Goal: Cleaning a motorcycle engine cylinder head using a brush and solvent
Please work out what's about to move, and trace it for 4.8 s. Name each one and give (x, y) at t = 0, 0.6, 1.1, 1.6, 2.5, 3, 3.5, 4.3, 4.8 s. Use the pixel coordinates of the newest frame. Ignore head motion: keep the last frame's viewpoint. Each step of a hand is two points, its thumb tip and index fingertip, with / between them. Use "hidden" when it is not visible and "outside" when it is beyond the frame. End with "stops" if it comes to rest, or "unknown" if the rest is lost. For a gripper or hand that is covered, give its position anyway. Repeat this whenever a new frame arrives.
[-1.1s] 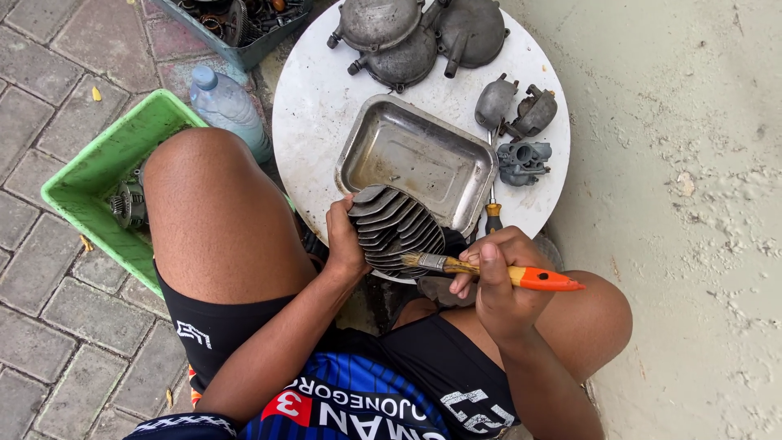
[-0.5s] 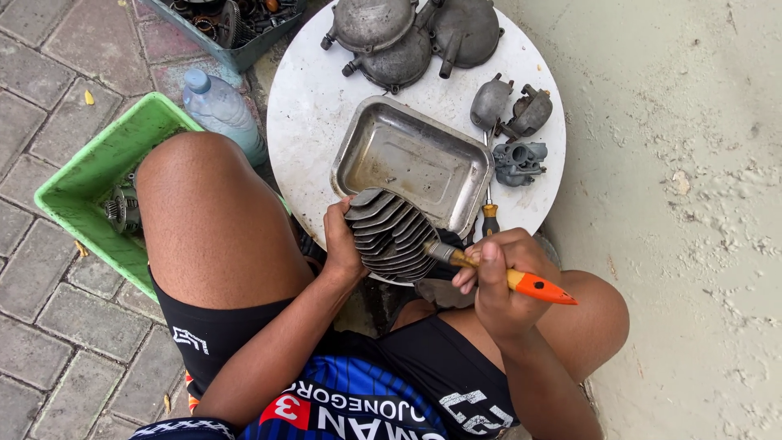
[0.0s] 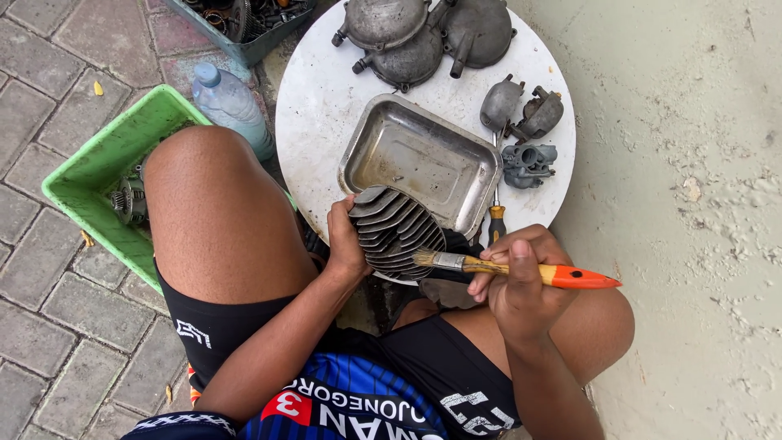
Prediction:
paintbrush with orange-tipped handle: (513, 269) (505, 266) (536, 261) (515, 256) (534, 265) (545, 268) (514, 269) (504, 264) (505, 273)
right hand: (517, 243)/(495, 267) (503, 233)/(489, 262) (545, 233)/(523, 253) (520, 224)/(502, 248) (547, 236)/(523, 256) (558, 240)/(533, 263) (518, 244)/(498, 263) (514, 235)/(494, 261) (501, 246)/(483, 267)

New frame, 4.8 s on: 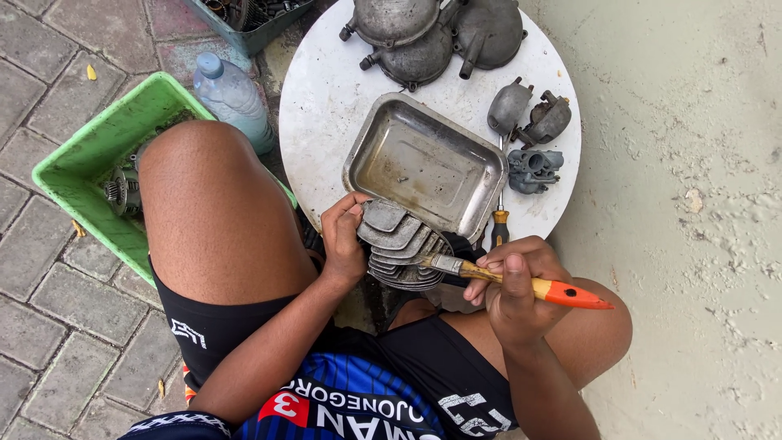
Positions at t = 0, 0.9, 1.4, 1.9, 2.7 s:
left hand: (360, 210)/(380, 213) (366, 211)/(383, 213) (368, 211)/(386, 213) (366, 212)/(384, 214) (378, 216)/(391, 217)

